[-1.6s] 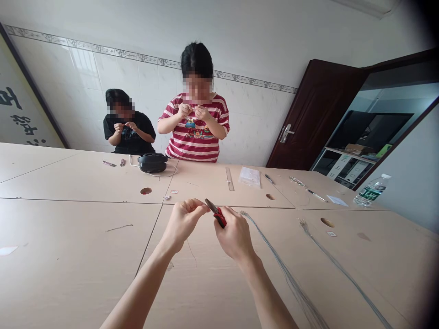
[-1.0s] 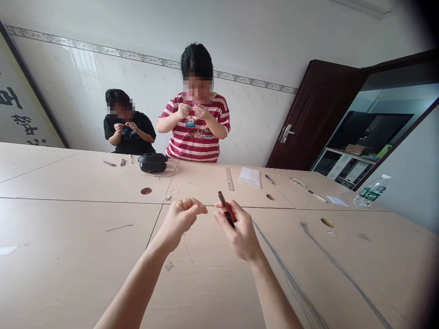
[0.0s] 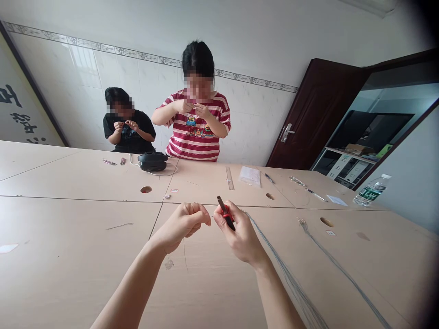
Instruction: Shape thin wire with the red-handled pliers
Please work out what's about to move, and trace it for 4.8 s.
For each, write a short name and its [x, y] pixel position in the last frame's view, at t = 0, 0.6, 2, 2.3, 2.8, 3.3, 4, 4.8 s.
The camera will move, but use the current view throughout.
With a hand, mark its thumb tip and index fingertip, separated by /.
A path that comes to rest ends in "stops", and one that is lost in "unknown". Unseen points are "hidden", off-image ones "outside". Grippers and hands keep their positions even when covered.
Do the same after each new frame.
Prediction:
red-handled pliers: [226, 213] [226, 213] [224, 215] [226, 212] [239, 205] [238, 206] [256, 201] [232, 214]
thin wire strand: [209, 218] [209, 217] [209, 217] [208, 213] [194, 206] [176, 204] [177, 247] [202, 236]
left hand: [206, 217]/[205, 225] [208, 216]/[204, 222] [206, 215]/[204, 222] [203, 205]/[209, 210] [157, 188]/[161, 192] [109, 189]/[100, 179] [84, 194]/[55, 188] [222, 241]/[230, 275]
right hand: [216, 214]/[218, 221] [216, 215]/[219, 222] [215, 215]/[217, 221] [218, 212]/[220, 218] [230, 205]/[233, 212] [229, 206]/[232, 213] [248, 199]/[249, 206] [224, 214]/[226, 220]

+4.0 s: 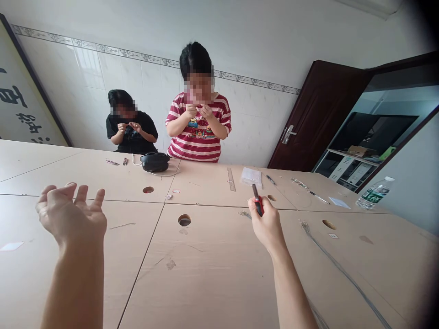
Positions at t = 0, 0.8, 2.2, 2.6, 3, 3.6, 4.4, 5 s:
red-handled pliers: [259, 202] [235, 214] [232, 215] [238, 213] [233, 212] [230, 217] stops
thin wire strand: [180, 247] [205, 236] [215, 219] [211, 229] [191, 245] [210, 206] [213, 214] [214, 215]
left hand: [90, 194]/[62, 187] [225, 241]/[233, 275] [217, 211]/[222, 246] [222, 231]/[219, 266] [192, 197]/[185, 235] [211, 196]/[219, 210] [209, 215]/[209, 221] [212, 214]/[211, 221]
right hand: [250, 200]/[251, 207] [227, 214]/[228, 221] [225, 215]/[226, 221] [229, 212]/[232, 220] [225, 212]/[227, 219] [223, 215]/[223, 219] stops

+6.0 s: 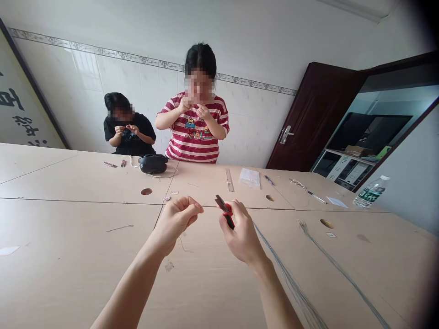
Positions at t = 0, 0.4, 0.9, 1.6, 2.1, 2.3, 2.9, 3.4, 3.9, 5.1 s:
red-handled pliers: [226, 211] [220, 215] [217, 216] [216, 217] [219, 216] stops
left hand: [202, 208]/[198, 215] [202, 208]/[195, 216] [204, 212]/[201, 219] [204, 212]/[202, 219] [201, 215]/[210, 221] [202, 215]/[209, 223] [202, 216]/[204, 223] stops
right hand: [223, 216]/[219, 213] [222, 224]/[213, 217] [220, 224]/[212, 220] [218, 223]/[213, 226] [221, 223]/[215, 222] stops

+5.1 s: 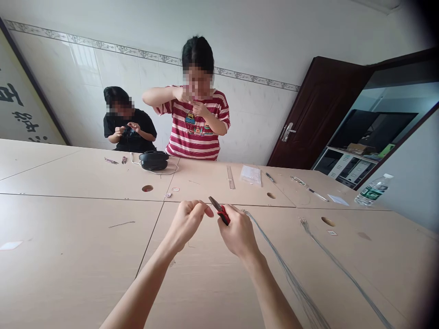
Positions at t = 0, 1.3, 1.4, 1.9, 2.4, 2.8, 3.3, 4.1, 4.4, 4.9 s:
red-handled pliers: [222, 212] [230, 207] [226, 209] [224, 212] [235, 205] [225, 209] [231, 206] [241, 203] [241, 203] [232, 214]
thin wire strand: [207, 205] [208, 207] [209, 209] [210, 212] [211, 212] [210, 212] [210, 212] [195, 201] [180, 201] [207, 214]
left hand: [202, 210]/[208, 218] [205, 208]/[205, 214] [207, 209]/[206, 217] [211, 212]/[209, 221] [207, 212]/[208, 220] [209, 212]/[208, 221] [208, 211]/[209, 220] [158, 184]/[166, 187] [113, 183]/[114, 179] [203, 205]/[207, 203]
right hand: [224, 219]/[217, 218] [220, 208]/[219, 207] [216, 210]/[215, 210] [214, 211]/[216, 218] [224, 204]/[225, 213] [215, 211]/[215, 217] [221, 206]/[221, 214] [231, 203]/[234, 212] [231, 203]/[234, 212] [220, 211]/[225, 222]

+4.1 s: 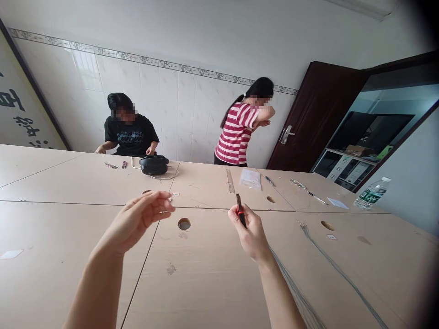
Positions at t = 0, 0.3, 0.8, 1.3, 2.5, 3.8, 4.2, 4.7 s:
red-handled pliers: [241, 211] [241, 211] [232, 223] [232, 225] [218, 217] [220, 220] [221, 219] [224, 220]
thin wire strand: [195, 209] [181, 209] [208, 223] [212, 225] [204, 217] [206, 219] [207, 219] [211, 219]
left hand: [159, 193]/[168, 196] [116, 192]/[116, 188] [204, 215]/[208, 211] [215, 223]/[215, 232] [207, 215]/[205, 221] [209, 216]/[207, 223] [209, 217]/[208, 224] [212, 220]/[212, 221]
right hand: [231, 211]/[234, 220] [231, 211]/[234, 220] [221, 220]/[226, 230] [221, 223]/[224, 231] [209, 217]/[211, 221] [213, 219]/[216, 225] [214, 219]/[215, 224] [217, 219]/[217, 222]

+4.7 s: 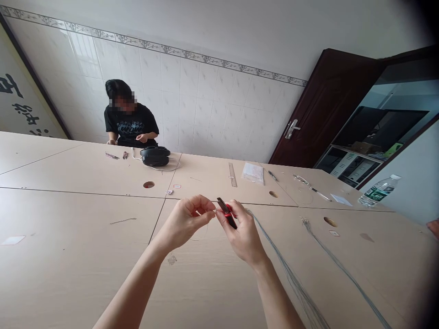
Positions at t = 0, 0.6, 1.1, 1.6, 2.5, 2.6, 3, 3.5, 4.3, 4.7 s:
red-handled pliers: [227, 213] [226, 213] [226, 213] [227, 212] [228, 211] [229, 211] [237, 205] [264, 203] [233, 215] [236, 213]
thin wire strand: [213, 212] [213, 211] [213, 212] [213, 212] [213, 212] [214, 212] [195, 199] [184, 201] [207, 228] [205, 217]
left hand: [215, 213]/[214, 214] [213, 211]/[214, 216] [213, 212]/[213, 217] [213, 212]/[212, 218] [212, 213]/[213, 221] [213, 213]/[213, 218] [178, 184]/[182, 187] [97, 176]/[97, 175] [203, 196]/[225, 219] [210, 228]/[202, 262]
right hand: [219, 212]/[220, 215] [219, 212]/[218, 215] [219, 211]/[219, 216] [218, 212]/[219, 216] [218, 212]/[219, 220] [218, 212]/[220, 218] [230, 205]/[232, 211] [258, 201]/[259, 207] [223, 215]/[225, 221] [227, 211]/[229, 219]

